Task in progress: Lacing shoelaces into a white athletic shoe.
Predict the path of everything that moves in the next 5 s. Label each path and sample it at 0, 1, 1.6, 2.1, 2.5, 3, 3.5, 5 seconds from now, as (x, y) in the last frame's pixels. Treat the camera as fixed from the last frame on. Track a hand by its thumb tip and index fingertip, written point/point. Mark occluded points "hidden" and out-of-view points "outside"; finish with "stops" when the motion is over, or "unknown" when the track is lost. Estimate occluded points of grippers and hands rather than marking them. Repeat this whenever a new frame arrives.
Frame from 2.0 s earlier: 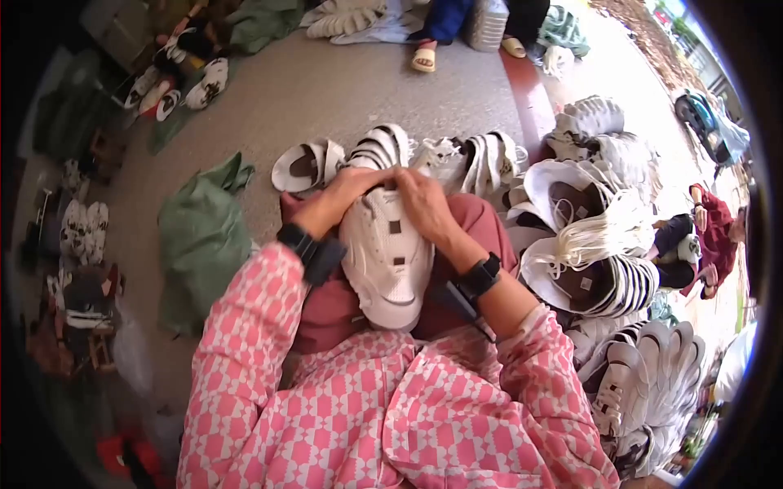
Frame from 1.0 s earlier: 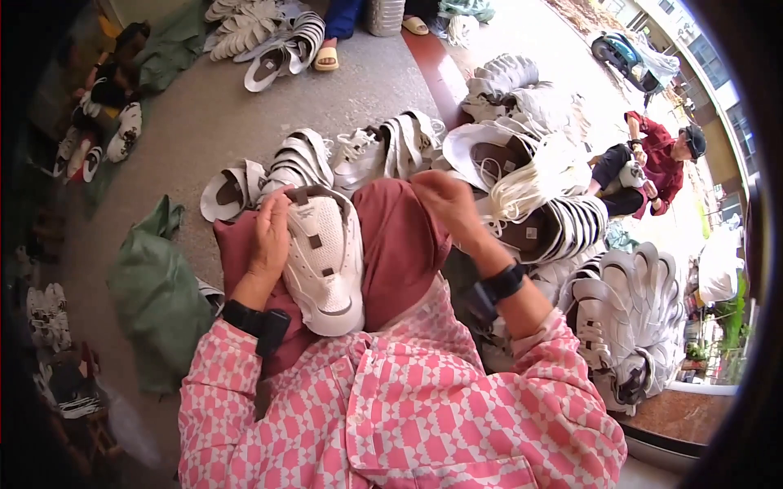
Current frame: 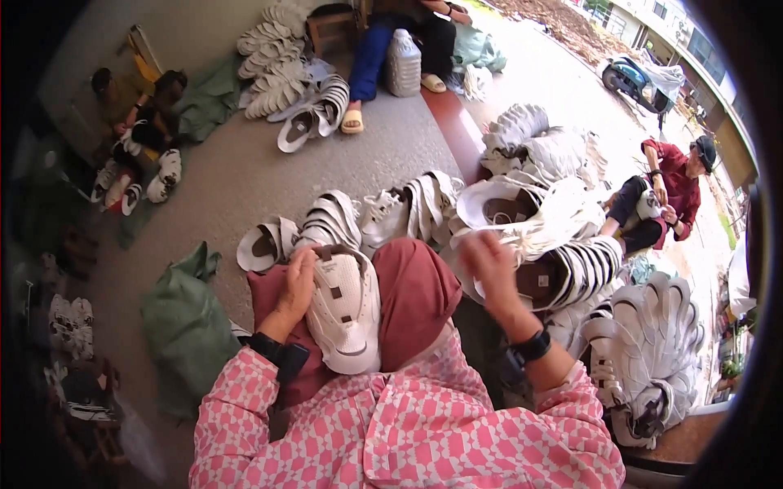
white athletic shoe upper: (343, 308) (350, 306) (350, 306) (350, 306) (350, 306) (347, 311) (356, 300) (343, 285)
flat white shoelace: (508, 242) (348, 316) (342, 322) (348, 349) (366, 338) (361, 347) (368, 334) (307, 310)
left hand: (309, 254)/(316, 251) (189, 377)/(204, 398) (141, 367)/(144, 356) (118, 350)/(124, 345) (285, 255)/(290, 249) (334, 262)/(324, 248) (344, 251)/(333, 239) outside
right hand: (469, 241)/(465, 251) (529, 202)/(527, 197) (595, 204)/(599, 212) (613, 219)/(611, 216) (418, 216)/(410, 225) (340, 238)/(342, 242) (357, 226)/(353, 236) (364, 221)/(361, 229)

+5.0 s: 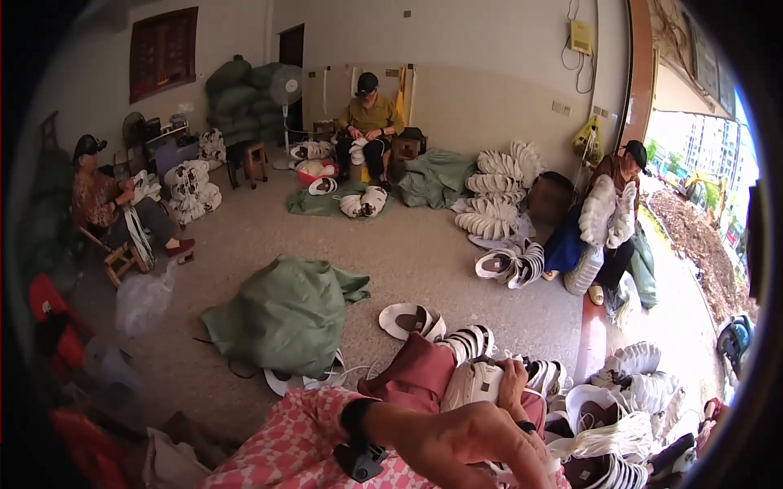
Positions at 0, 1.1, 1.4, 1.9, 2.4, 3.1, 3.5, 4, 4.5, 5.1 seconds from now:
flat white shoelace: (475, 381) (457, 438) (464, 439) (446, 441) (436, 442) stops
left hand: outside (351, 318)/(366, 312) (290, 308)/(294, 292) (476, 381)/(481, 379) (469, 405)/(477, 400) (488, 391)/(498, 363) (485, 392)/(497, 363) (463, 355)/(472, 346) (476, 418)/(482, 399) (469, 422)/(473, 407)
right hand: (509, 361)/(501, 364) (569, 379)/(566, 384) (633, 420)/(630, 417) (526, 406)/(526, 402) (488, 419)/(488, 415) (507, 363)/(509, 361) (506, 356)/(508, 354) (514, 362)/(515, 361) (493, 415)/(493, 411) (486, 419)/(486, 417)

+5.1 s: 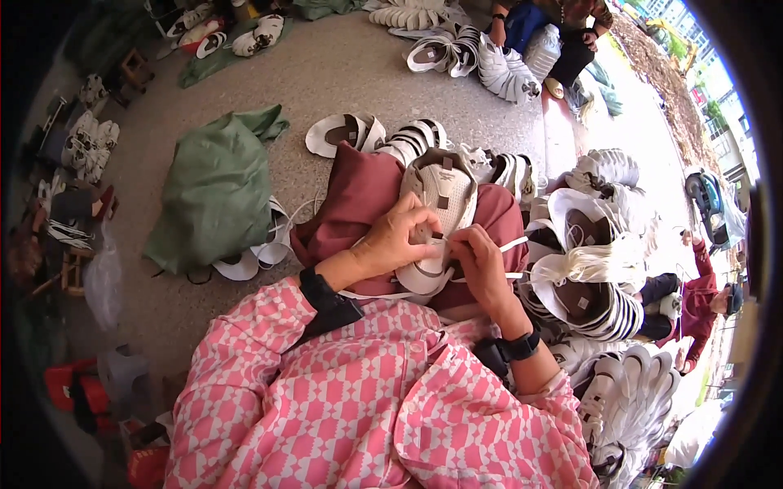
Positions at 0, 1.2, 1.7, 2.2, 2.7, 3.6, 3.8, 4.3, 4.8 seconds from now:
flat white shoelace: (404, 296) (404, 297) (403, 296) (421, 267) (429, 232) (432, 230) (431, 232) (434, 233) (442, 239)
left hand: (435, 253)/(434, 232) (429, 243)/(432, 229) (429, 240)/(428, 228) (393, 216)/(392, 211) (209, 192)/(217, 186) (112, 248)/(109, 244) (117, 227)/(115, 221) (409, 182)/(417, 179) (437, 219)/(439, 211)
right hand: (456, 245)/(456, 242) (454, 240)/(449, 233) (452, 242)/(448, 233) (480, 247)/(473, 229) (543, 286)/(538, 278) (652, 296)/(650, 281) (627, 288)/(629, 271) (490, 205)/(487, 200) (463, 235)/(461, 230)

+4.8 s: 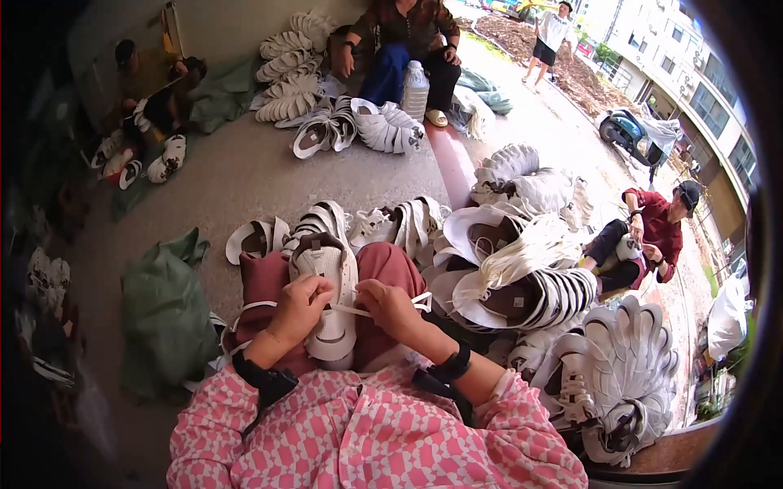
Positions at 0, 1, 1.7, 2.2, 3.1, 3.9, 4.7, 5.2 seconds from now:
flat white shoelace: (343, 308) (347, 312) (345, 312) (343, 312) (344, 314) (298, 321) (339, 307) (336, 307)
left hand: (330, 294)/(329, 286) (336, 298)/(337, 295) (338, 302)/(342, 299) (337, 303)/(342, 300) (340, 301)/(340, 299) (221, 274)/(223, 261) (316, 315)/(309, 317) (316, 310)/(309, 314)
right hand: (361, 298)/(360, 294) (356, 311)/(357, 307) (361, 310)/(360, 309) (357, 310)/(356, 306) (355, 306)/(355, 289) (346, 307)/(333, 300) (417, 288)/(415, 284) (369, 309)/(367, 319)

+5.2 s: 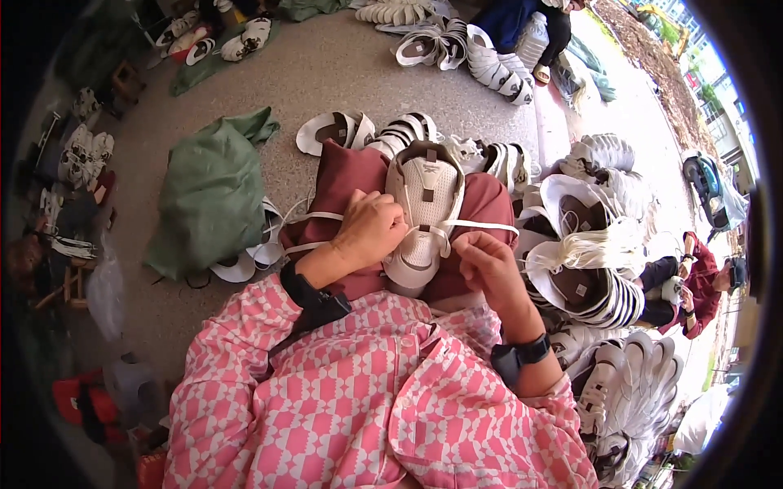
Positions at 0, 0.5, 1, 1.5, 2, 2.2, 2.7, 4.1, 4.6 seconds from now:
left hand: (403, 224)/(393, 226) (403, 235)/(398, 222) (393, 223)/(406, 207) (407, 226)/(405, 213) (418, 229)/(410, 215) (434, 222)/(420, 213) (394, 153)/(402, 185) (423, 129)/(446, 130) (433, 145)/(455, 155)
right hand: (465, 242)/(458, 252) (464, 242)/(459, 251) (489, 253)/(478, 246) (424, 220)/(419, 214) (532, 131)/(529, 118) (541, 149)/(544, 146) (511, 237)/(494, 243) (475, 140)/(475, 101) (448, 159)/(468, 157)

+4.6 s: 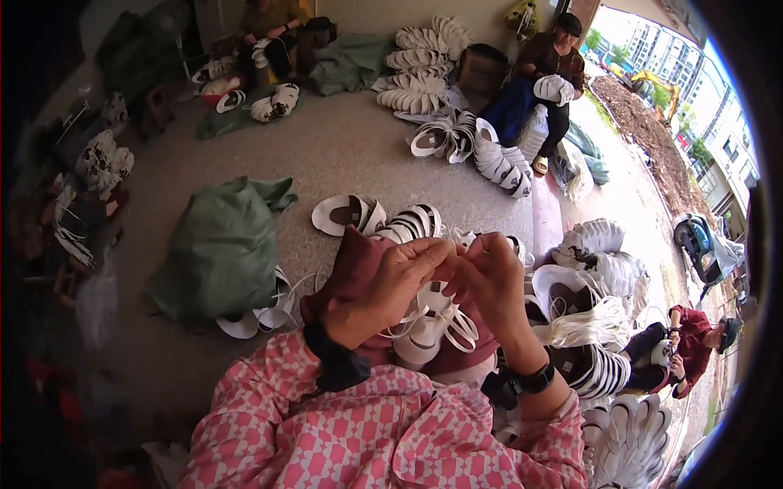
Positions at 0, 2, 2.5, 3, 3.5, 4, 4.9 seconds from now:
flat white shoelace: (438, 315) hidden hidden (438, 306) (420, 304) (433, 317) (437, 323)
left hand: (444, 246)/(461, 254) (437, 349)/(441, 342) (443, 294)/(449, 279) (340, 222)/(351, 229) (315, 277)/(304, 283) (436, 305)/(438, 300) (437, 310)/(440, 306)

